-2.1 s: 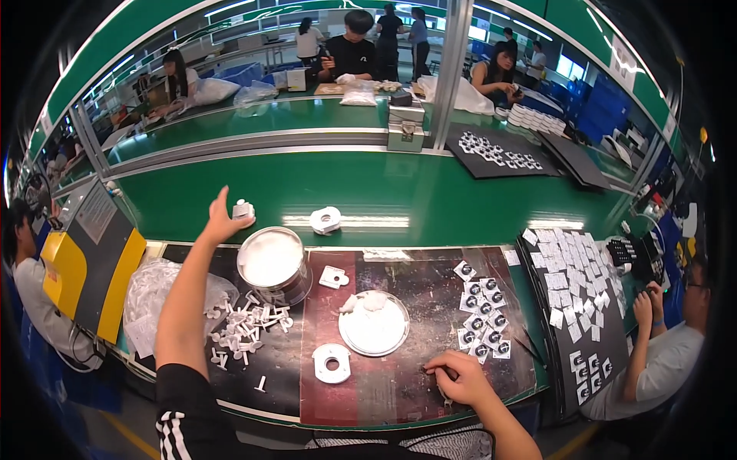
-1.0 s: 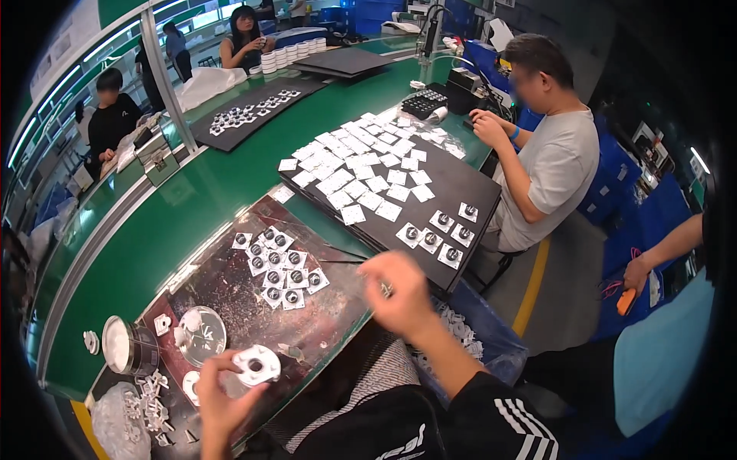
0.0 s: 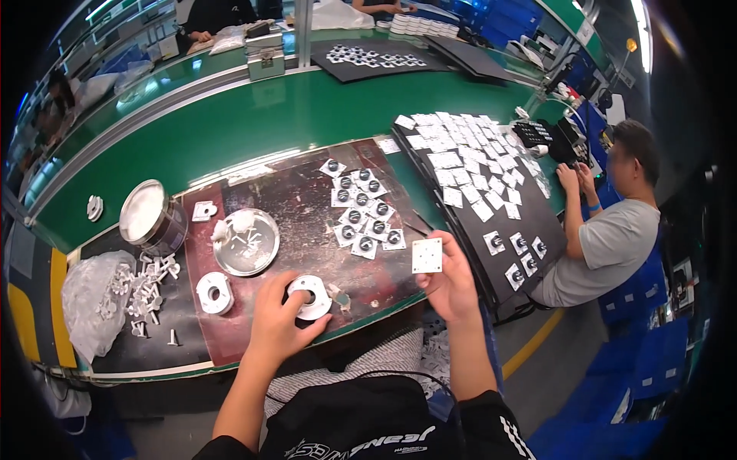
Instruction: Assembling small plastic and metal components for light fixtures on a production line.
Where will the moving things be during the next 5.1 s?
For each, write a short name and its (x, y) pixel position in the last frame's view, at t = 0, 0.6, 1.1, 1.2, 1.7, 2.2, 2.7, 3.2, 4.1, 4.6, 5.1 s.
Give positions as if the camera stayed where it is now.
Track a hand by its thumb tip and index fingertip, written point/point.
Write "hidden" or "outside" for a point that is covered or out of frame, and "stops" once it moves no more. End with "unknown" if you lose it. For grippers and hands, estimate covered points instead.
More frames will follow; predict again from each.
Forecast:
white round plastic housing: (309, 298) (309, 296) (321, 278) (321, 279) (347, 283) (331, 299) (328, 298) (329, 301) (325, 299) stops
white square board with black lens: (427, 255) (307, 285) (330, 295) (333, 292) (326, 292) (319, 292) stops
left hand: (325, 318)/(306, 299) (306, 301)/(293, 280) (320, 299)/(316, 292) (323, 298)/(319, 293) (352, 312)/(325, 263) (336, 313)/(314, 272) (334, 314)/(306, 269) stops
right hand: (440, 252)/(431, 233) (324, 291)/(327, 280) (347, 294)/(342, 288) (349, 292)/(344, 287) (386, 261)/(385, 247) (334, 306)/(325, 293) (330, 308)/(318, 296) (332, 310)/(322, 297) (331, 316)/(314, 300) (335, 320)/(313, 306) (358, 251)/(354, 230)

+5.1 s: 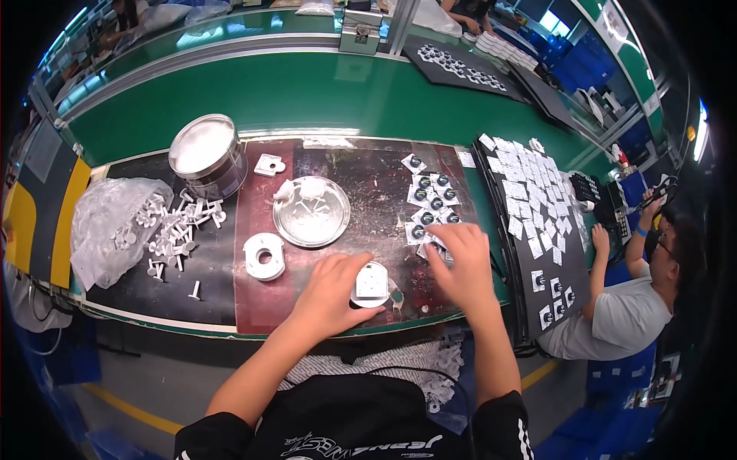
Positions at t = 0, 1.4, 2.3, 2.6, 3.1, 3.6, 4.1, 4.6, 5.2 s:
white round plastic housing: (370, 289) (372, 287) hidden hidden (399, 286) (387, 285) (386, 287) stops
white square board with black lens: (371, 282) (375, 280) hidden hidden (401, 279) (391, 278) stops
white square board with black lens: (417, 232) (394, 237) (390, 225) stops
white plastic T-shaped pin: hidden hidden hidden (135, 238) (176, 230) (347, 178) (331, 180) (330, 178) (320, 176)
left hand: (376, 308)/(369, 256) (381, 308)/(374, 256) (398, 293)/(392, 268) (400, 291)/(402, 274) (401, 306)/(397, 253) (391, 303)/(388, 256) (390, 303)/(385, 254) (391, 307)/(386, 258) (392, 310)/(390, 265)
right hand: (425, 254)/(428, 232) (395, 250)/(401, 236) (181, 269)/(176, 261) (151, 240)/(143, 233) (183, 235)/(174, 223) (346, 192)/(343, 173) (340, 186)/(329, 175) (337, 183)/(332, 171) (329, 178)/(326, 170)

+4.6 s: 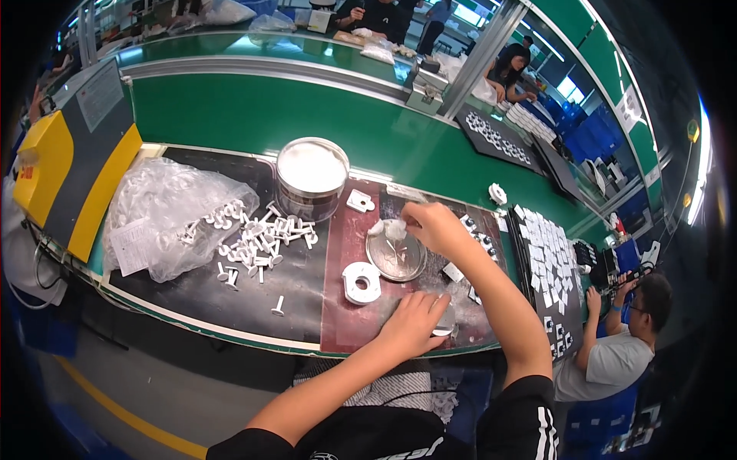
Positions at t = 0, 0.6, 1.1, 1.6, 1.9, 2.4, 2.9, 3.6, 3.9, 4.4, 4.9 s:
white round plastic housing: (442, 323) (444, 323) (440, 325) (436, 318) (437, 319) (439, 320) (439, 320) (437, 322) (439, 321) (438, 317) (283, 209)
white square board with black lens: (444, 316) (446, 317) (442, 318) (439, 309) (442, 310) (444, 311) (444, 310) (443, 312) (444, 312) (442, 309) (282, 203)
white plastic T-shaped pin: (405, 224) (397, 220) (439, 259) (447, 281) (448, 282) (445, 285) (445, 285) (446, 291) (446, 297) (447, 293) (295, 175)
left hand: (440, 337)/(447, 296) (442, 340)/(449, 302) (439, 339)/(440, 302) (441, 334)/(432, 295) (440, 336)/(440, 307) (441, 339)/(443, 309) (442, 339)/(442, 309) (440, 340)/(440, 310) (440, 339)/(443, 310) (439, 337)/(442, 308) (287, 245)/(246, 189)
right hand: (410, 229)/(409, 218) (407, 224)/(405, 216) (440, 266)/(438, 252) (445, 286)/(446, 275) (446, 285)/(444, 276) (443, 287)/(441, 279) (444, 288)/(441, 281) (441, 297)/(440, 286) (447, 303)/(436, 295) (446, 295)/(437, 285) (437, 303)/(433, 298)

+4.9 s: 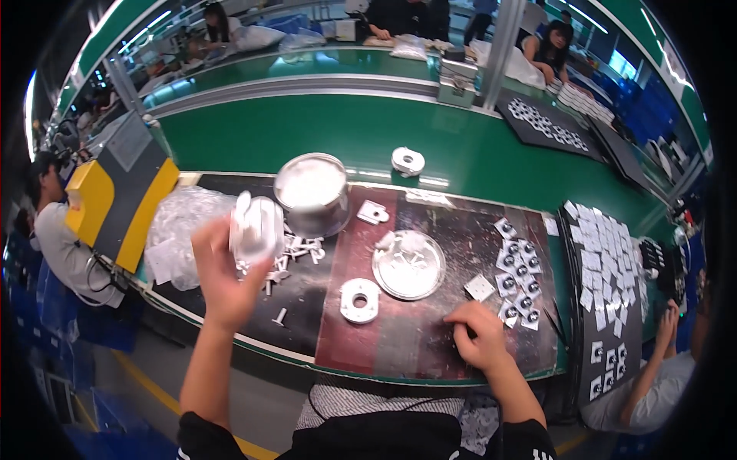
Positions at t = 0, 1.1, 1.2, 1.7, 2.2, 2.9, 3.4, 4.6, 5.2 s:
white round plastic housing: (257, 230) (266, 143) stops
white round plastic housing: (408, 161) (374, 147) (376, 167) (481, 340) (476, 347) (477, 338) (462, 333) (445, 336) (442, 336)
white square board with black lens: (253, 225) (264, 139) stops
white square board with black lens: (597, 352) (597, 352) (597, 352) (597, 352) (595, 350) (563, 339) (488, 315) (448, 335) (451, 334)
white plastic T-shaped pin: (243, 202) (264, 124) (264, 124) hidden hidden hidden hidden hidden hidden
left hand: (273, 262)/(229, 214) (272, 155)/(258, 125) (296, 203)/(286, 154) (434, 355)/(438, 301) (420, 357)/(432, 314) (436, 359)/(444, 309) (440, 358)/(449, 307) stops
right hand: (460, 324)/(452, 319) (374, 165)/(376, 150) (393, 171)/(376, 172) (481, 330)/(469, 306) (595, 352)/(601, 346) (565, 342)/(561, 321) (487, 328)/(491, 309) (454, 353)/(457, 337) (452, 352)/(457, 338)

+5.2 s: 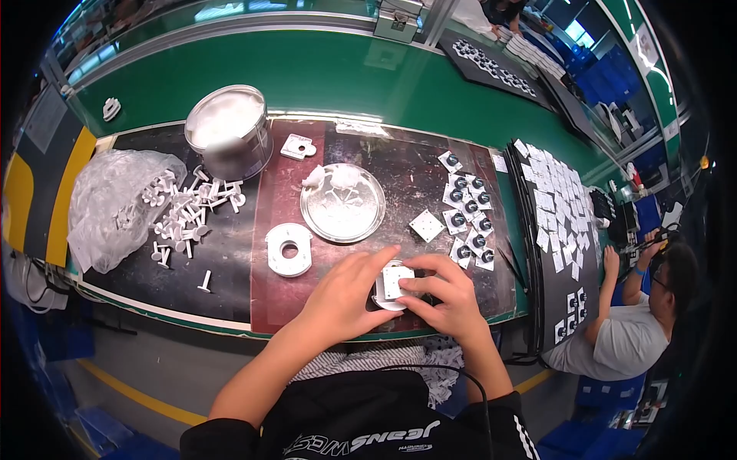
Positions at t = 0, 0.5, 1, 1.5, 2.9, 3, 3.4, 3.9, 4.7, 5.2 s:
white square board with black lens: (454, 195) (454, 195) (454, 195) (454, 195) (455, 196) (454, 196) (455, 201) (406, 218) (412, 232) (418, 234)
right hand: (401, 300)/(405, 284) (401, 304)/(403, 290) (402, 303)/(403, 289) (401, 303)/(403, 290) (451, 200)/(456, 188) (450, 200)/(456, 188) (455, 196)/(445, 176) (421, 219)/(416, 212) (416, 249)/(417, 235) (412, 251)/(417, 233)

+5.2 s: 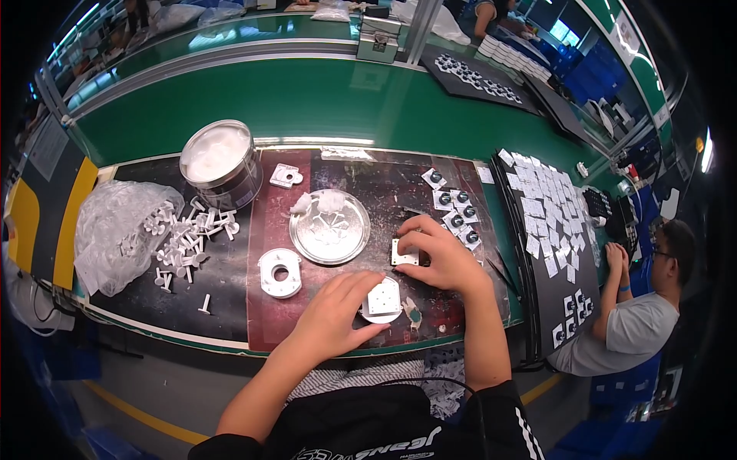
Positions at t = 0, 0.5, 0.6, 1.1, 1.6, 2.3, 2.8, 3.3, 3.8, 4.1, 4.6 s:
white round plastic housing: (381, 302) (382, 302) (381, 300) (380, 302) (381, 301) (384, 300) (387, 298) (400, 290) (396, 295) (389, 298) hidden
white square board with black lens: (404, 252) (402, 241) (405, 239) (394, 285) (411, 271) (400, 243) hidden hidden hidden (405, 245) (405, 245)
white plastic T-shaped pin: hidden hidden hidden hidden hidden hidden (233, 226) (254, 225) (293, 207) (340, 192) (337, 189)
left hand: (382, 325)/(382, 275) (382, 325)/(382, 273) (382, 323)/(381, 272) (382, 323)/(375, 276) (382, 324)/(375, 276) (383, 323)/(377, 274) (389, 315)/(377, 264) (402, 305)/(392, 260) (395, 312)/(387, 265) (390, 318)/(384, 273) unknown
right hand: (401, 268)/(405, 251) (409, 242)/(399, 232) (413, 235)/(399, 228) (392, 303)/(396, 281) (404, 288)/(407, 259) (396, 246)/(397, 229) (244, 234)/(237, 216) (263, 231)/(265, 221) (300, 205)/(296, 198) (349, 197)/(349, 187) (348, 193)/(349, 192)

